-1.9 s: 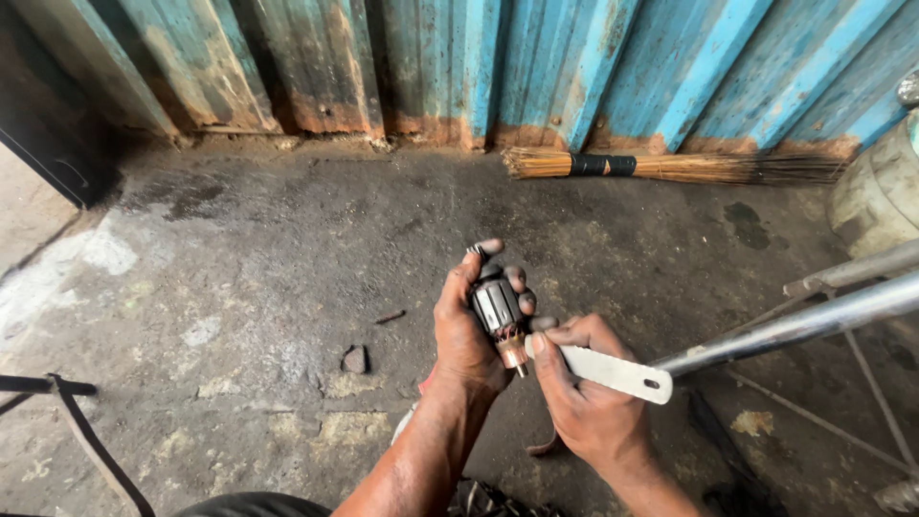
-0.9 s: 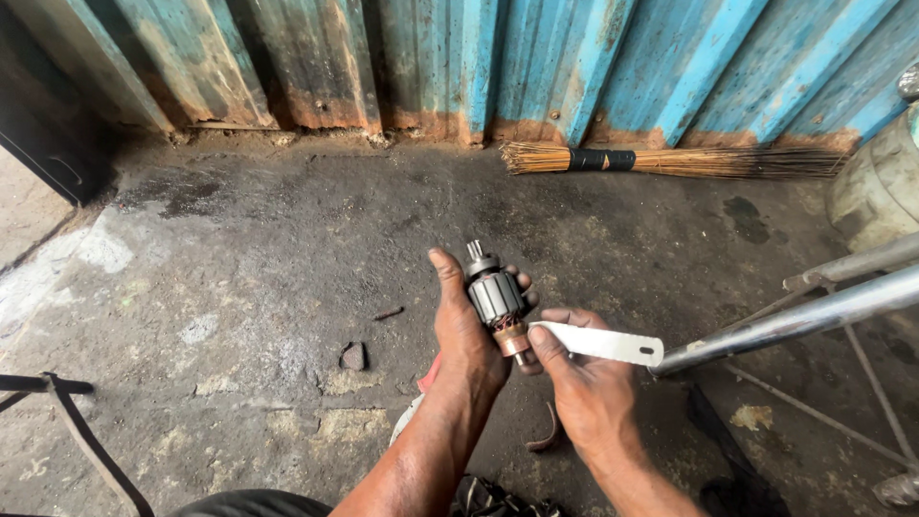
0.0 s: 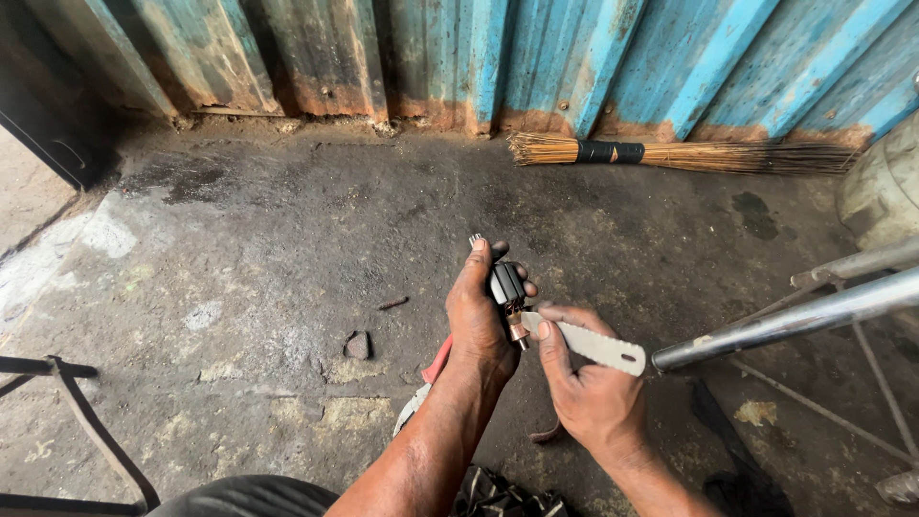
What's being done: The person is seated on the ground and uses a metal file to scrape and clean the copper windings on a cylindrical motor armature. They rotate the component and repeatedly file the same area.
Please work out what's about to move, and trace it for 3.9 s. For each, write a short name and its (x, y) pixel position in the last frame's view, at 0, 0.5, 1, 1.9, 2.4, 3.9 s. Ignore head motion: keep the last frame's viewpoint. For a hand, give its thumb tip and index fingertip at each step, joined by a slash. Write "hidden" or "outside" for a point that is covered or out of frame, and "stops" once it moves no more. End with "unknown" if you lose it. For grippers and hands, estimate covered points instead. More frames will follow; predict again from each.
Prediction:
flat metal file blade: (586, 343) (592, 348) (593, 350) (588, 355) (603, 334) (601, 346)
left hand: (476, 244)/(505, 246) (481, 241)/(513, 249) (482, 244)/(514, 255) (466, 242)/(507, 248) (469, 236)/(514, 247) (476, 242)/(516, 261)
right hand: (542, 332)/(545, 317) (547, 337)/(549, 321) (546, 333)/(551, 327) (538, 355)/(536, 355) (552, 324)/(554, 309) (540, 329)/(553, 329)

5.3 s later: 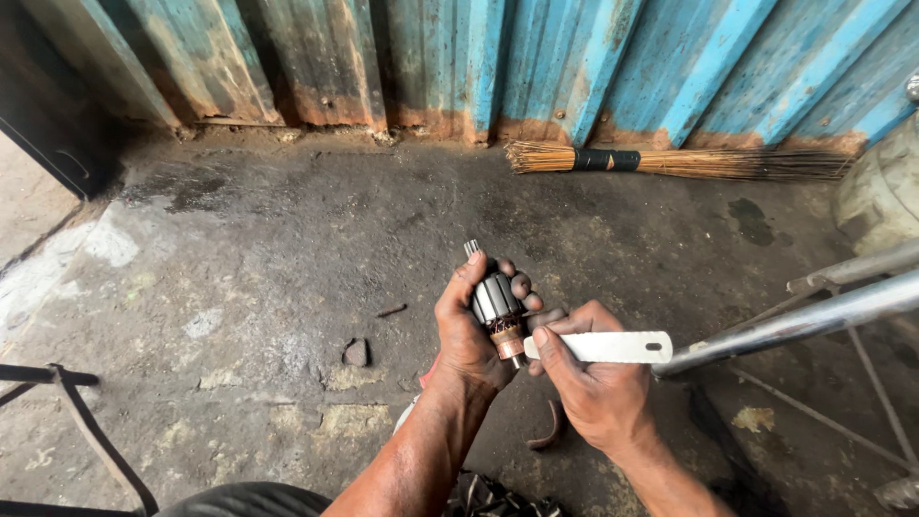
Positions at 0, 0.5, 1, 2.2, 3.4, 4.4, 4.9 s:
flat metal file blade: (600, 346) (605, 359) (604, 336) (596, 340) (597, 355) (628, 328) (594, 345)
left hand: (474, 257)/(505, 271) (477, 257)/(509, 271) (474, 258)/(506, 273) (453, 247)/(508, 251) (466, 257)/(515, 267) (444, 249)/(504, 255) (443, 253)/(516, 255)
right hand: (542, 337)/(551, 343) (543, 337)/(555, 342) (553, 332)/(554, 336) (549, 330)/(551, 315) (541, 338)/(549, 339) (577, 322)/(573, 318) (541, 333)/(543, 320)

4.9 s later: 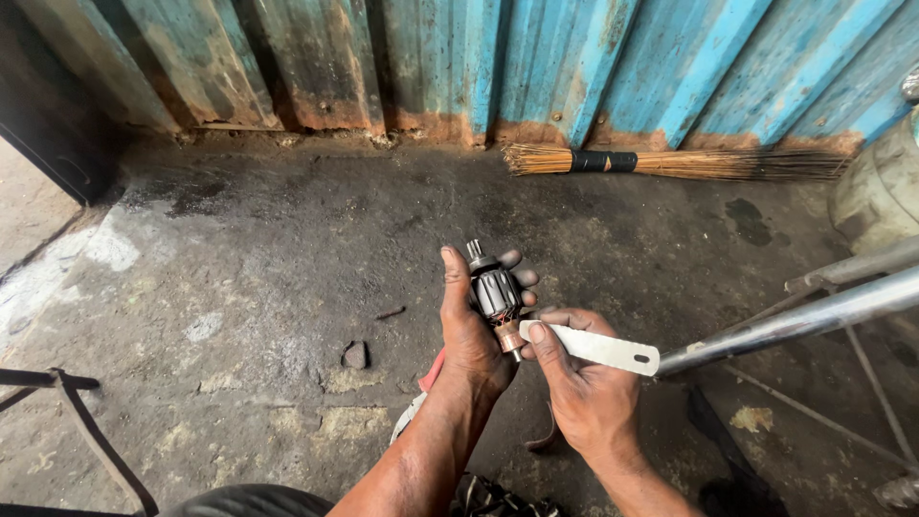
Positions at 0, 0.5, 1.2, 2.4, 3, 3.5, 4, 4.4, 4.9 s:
flat metal file blade: (592, 346) (587, 353) (592, 352) (593, 335) (593, 342) (591, 349) (580, 356) (583, 311) (586, 307)
left hand: (441, 255)/(514, 257) (463, 253)/(508, 272) (471, 257)/(516, 278) (437, 258)/(502, 254) (456, 254)/(515, 268) (455, 259)/(504, 275) (444, 246)/(497, 260) (453, 246)/(514, 261) (460, 245)/(516, 268)
right hand: (539, 334)/(541, 321) (530, 342)/(536, 345) (534, 332)/(541, 336) (543, 335)/(542, 325) (541, 335)/(544, 320) (532, 339)/(538, 340) (535, 385)/(540, 375) (550, 331)/(546, 315) (548, 329)/(551, 314)

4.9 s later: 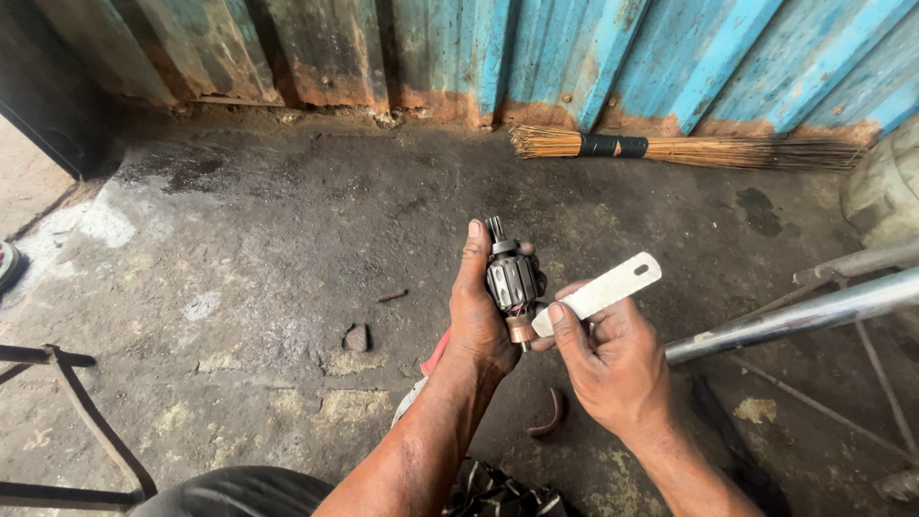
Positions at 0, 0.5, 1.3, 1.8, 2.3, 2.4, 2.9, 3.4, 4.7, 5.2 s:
cylindrical motor armature: (511, 281) (515, 286) (519, 308) (487, 278) (471, 278) (469, 275) (516, 296) (483, 292) (474, 267) (459, 270)
flat metal file blade: (599, 293) (601, 296) (571, 305) (564, 324) (559, 355) (558, 361) (553, 390) stops
dark striped rag: (501, 493) (501, 493) (501, 493) (501, 493) (541, 439) (560, 371) (552, 298) (544, 307) hidden hidden
left hand: (468, 226)/(526, 251) (475, 227)/(526, 254) (489, 253)/(530, 285) (442, 235)/(491, 256) (436, 230)/(465, 260) (437, 232)/(464, 254) (478, 233)/(504, 270) (436, 256)/(462, 267) (442, 244)/(464, 229) (431, 248)/(450, 241)
right hand: (557, 315)/(560, 299) (559, 315)/(562, 302) (542, 335)/(550, 337) (543, 350)/(554, 345) (561, 393)/(548, 393) (595, 343)/(575, 313) (577, 312)/(577, 295) (562, 317)/(547, 317) unknown

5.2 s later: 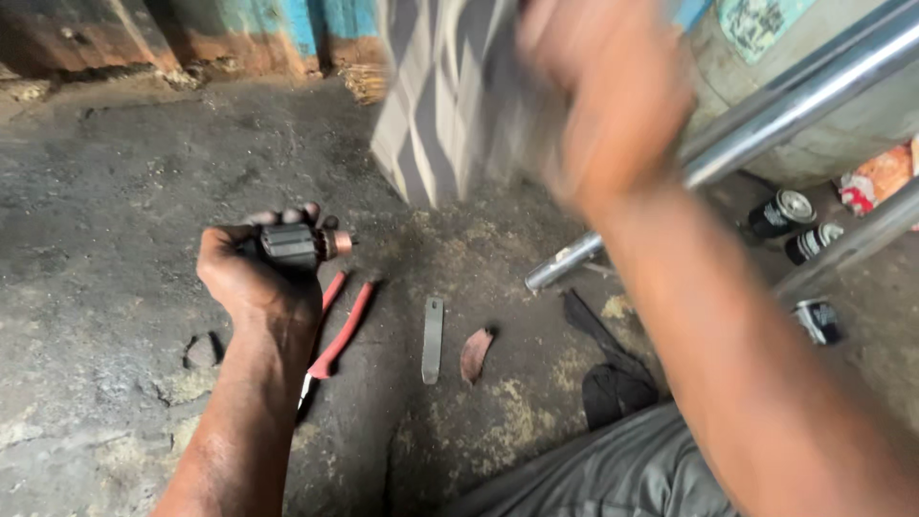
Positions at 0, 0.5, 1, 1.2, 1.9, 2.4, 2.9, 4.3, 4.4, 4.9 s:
cylindrical motor armature: (292, 246) (383, 273) (340, 268) (359, 270) (280, 253) (330, 265) (343, 268) (323, 262) stops
dark striped rag: hidden (442, 258) (401, 296) (360, 273) (492, 417) (417, 445) stops
curled reddish sandpaper strip: (475, 353) (475, 353) (475, 353) (475, 353) (475, 353) (441, 278) (392, 284) (368, 278) stops
left hand: (246, 228)/(269, 214) (345, 234)/(363, 237) (297, 239)/(316, 236) (312, 246)/(336, 242) (225, 219)/(253, 221) (269, 228)/(305, 237) (294, 240)/(317, 236) (279, 216)/(305, 222) (273, 218)/(300, 223) (271, 220)/(299, 224)

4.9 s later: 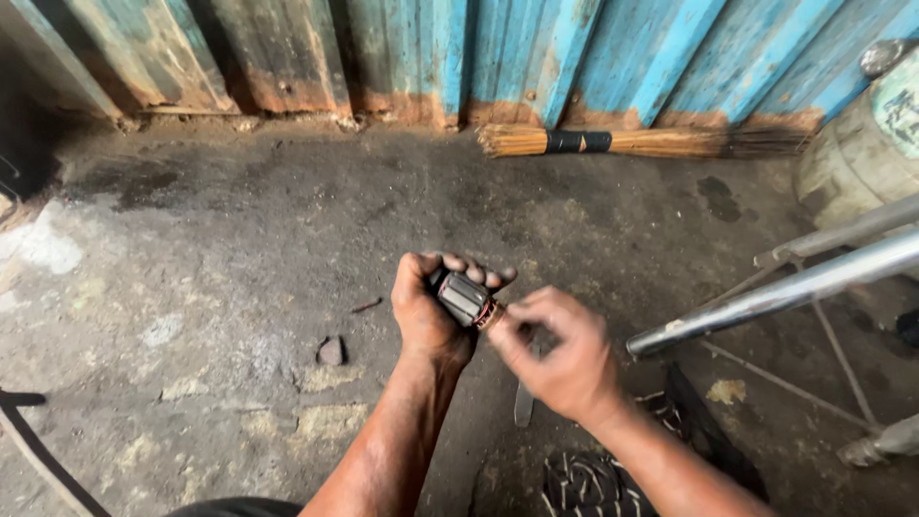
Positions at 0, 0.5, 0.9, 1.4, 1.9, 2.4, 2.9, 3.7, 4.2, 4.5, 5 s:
cylindrical motor armature: (464, 299) (483, 305) (504, 326) (494, 312) (489, 311) (510, 321) (509, 340) (497, 310) (510, 345) (496, 318) (508, 319)
curled reddish sandpaper strip: (498, 320) (513, 333) (532, 356) (524, 340) (518, 329) hidden hidden hidden hidden (521, 338) hidden
left hand: (432, 252)/(454, 259) (457, 256)/(481, 269) (487, 276)/(509, 292) (456, 255)/(478, 273) (443, 256)/(472, 282) (490, 252)/(509, 284) (483, 252)/(490, 299) (448, 252)/(472, 278) (495, 251)/(497, 305) (449, 249)/(472, 285) (466, 243)/(486, 287)
right hand: (512, 318)/(510, 322) (512, 347)/(506, 316) (510, 377)/(495, 375) (520, 334)/(532, 336) (516, 347)/(524, 356) (510, 372)/(526, 380) (509, 382)/(538, 395) (516, 329)/(523, 318) (499, 386)/(515, 405) (506, 345)/(525, 368) (498, 368)/(512, 387)

